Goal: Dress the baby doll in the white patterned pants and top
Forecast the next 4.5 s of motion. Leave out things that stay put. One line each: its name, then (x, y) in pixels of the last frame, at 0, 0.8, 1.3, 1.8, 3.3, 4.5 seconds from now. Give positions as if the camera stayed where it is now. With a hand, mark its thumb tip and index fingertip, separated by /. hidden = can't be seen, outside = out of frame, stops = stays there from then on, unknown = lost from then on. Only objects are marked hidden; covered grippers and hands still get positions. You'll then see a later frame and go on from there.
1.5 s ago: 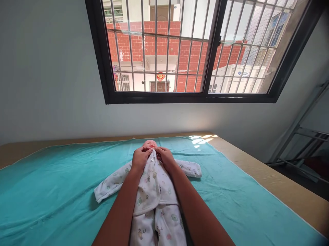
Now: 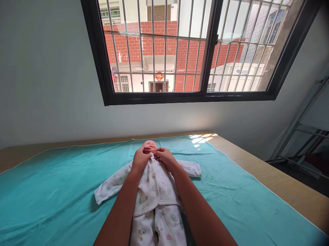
left hand: (151, 156)/(152, 150) (152, 153)/(157, 153) (151, 154)/(152, 156) (152, 153)/(151, 156) (150, 157)/(149, 160) (154, 159)/(152, 162)
right hand: (154, 154)/(154, 154) (153, 153)/(154, 152) (152, 155)/(154, 154) (153, 154)/(155, 154) (155, 165)/(158, 166) (155, 157)/(157, 164)

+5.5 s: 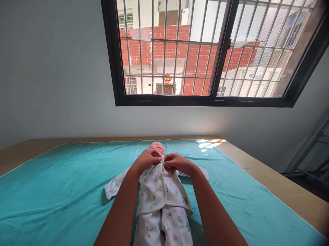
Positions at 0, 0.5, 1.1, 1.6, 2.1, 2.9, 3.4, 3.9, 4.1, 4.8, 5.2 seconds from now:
left hand: (161, 160)/(162, 161) (160, 161)/(161, 162) (159, 162)/(161, 158) (159, 162)/(161, 158) (161, 171)/(156, 175) (160, 176)/(159, 183) (155, 173)/(154, 182) (158, 174)/(155, 183) (157, 174)/(153, 182) (161, 174)/(156, 184) (161, 174)/(157, 184)
right hand: (164, 166)/(164, 166) (159, 165)/(164, 165) (162, 162)/(164, 165) (162, 163)/(164, 165) (158, 166)/(167, 175) (161, 170)/(165, 176) (166, 172)/(167, 174) (161, 172)/(167, 180) (164, 171)/(171, 179) (163, 172)/(167, 181) (163, 172)/(166, 181)

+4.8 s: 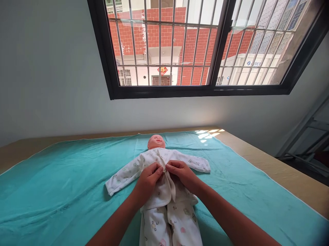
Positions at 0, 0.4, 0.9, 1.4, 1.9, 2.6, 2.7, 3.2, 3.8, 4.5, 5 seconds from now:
left hand: (164, 167)/(160, 177) (164, 167)/(161, 177) (167, 169)/(165, 178) (165, 169)/(164, 177) (168, 168)/(165, 178) (166, 168)/(163, 179) (165, 168)/(164, 178) (165, 168)/(164, 177) (165, 168)/(164, 176) (159, 166)/(158, 161) (156, 150)/(159, 151)
right hand: (166, 165)/(170, 174) (166, 165)/(170, 174) (163, 175)/(166, 171) (165, 169)/(166, 168) (164, 170)/(165, 168) (165, 170)/(165, 167) (165, 170)/(165, 167) (166, 170)/(163, 167) (167, 170)/(164, 164) (166, 168)/(165, 167) (160, 147)/(164, 154)

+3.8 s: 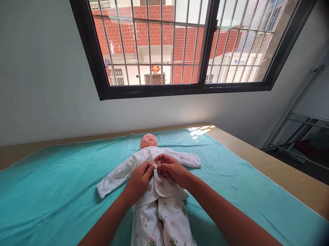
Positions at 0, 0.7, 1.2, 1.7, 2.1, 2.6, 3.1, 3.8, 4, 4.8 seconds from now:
left hand: (155, 166)/(155, 173) (150, 164)/(149, 160) (148, 149)/(150, 149) (151, 148)/(152, 150) (149, 146)/(151, 148) (150, 146)/(151, 148) (151, 148)/(151, 148) (151, 146)/(150, 146) (151, 146)/(149, 146) (149, 149)/(148, 144)
right hand: (158, 167)/(155, 162) (157, 166)/(155, 164) (151, 146)/(155, 152) (153, 149)/(155, 151) (152, 146)/(153, 148) (153, 148)/(152, 148) (151, 150)/(152, 150) (151, 149)/(152, 148) (149, 150)/(150, 148) (151, 151)/(149, 148)

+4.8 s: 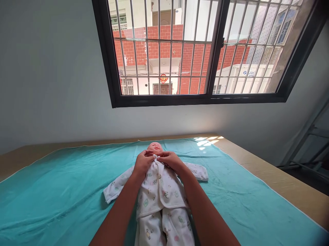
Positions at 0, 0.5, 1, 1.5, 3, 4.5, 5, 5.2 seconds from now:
left hand: (155, 157)/(154, 153) (155, 158)/(158, 156) (150, 158)/(154, 159) (118, 185)/(119, 176) (101, 176)/(102, 174) (115, 182)/(119, 177) stops
right hand: (157, 159)/(155, 157) (161, 158)/(158, 156) (164, 155)/(162, 155) (197, 170)/(193, 169) (206, 165)/(204, 162) (169, 161)/(164, 159) (159, 160)/(154, 157) (159, 161)/(153, 158)

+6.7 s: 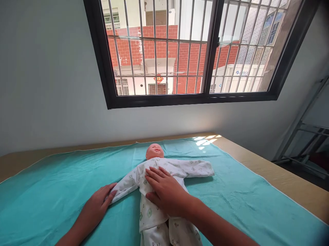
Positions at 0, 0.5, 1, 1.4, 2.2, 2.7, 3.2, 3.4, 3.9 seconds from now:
left hand: (114, 190)/(117, 185) (115, 190)/(118, 186) (108, 192)/(113, 186) (137, 221)/(141, 208) (136, 232)/(143, 235) (138, 232)/(140, 234) (135, 229)/(132, 241) (133, 230)/(132, 240) (136, 230)/(134, 241)
right hand: (146, 195)/(142, 176) (150, 234)/(145, 198) outside/(142, 230) outside/(168, 238) (199, 216)/(191, 212) (196, 218)/(190, 210) (199, 216)/(204, 226) (199, 217)/(205, 229) (200, 220)/(206, 232)

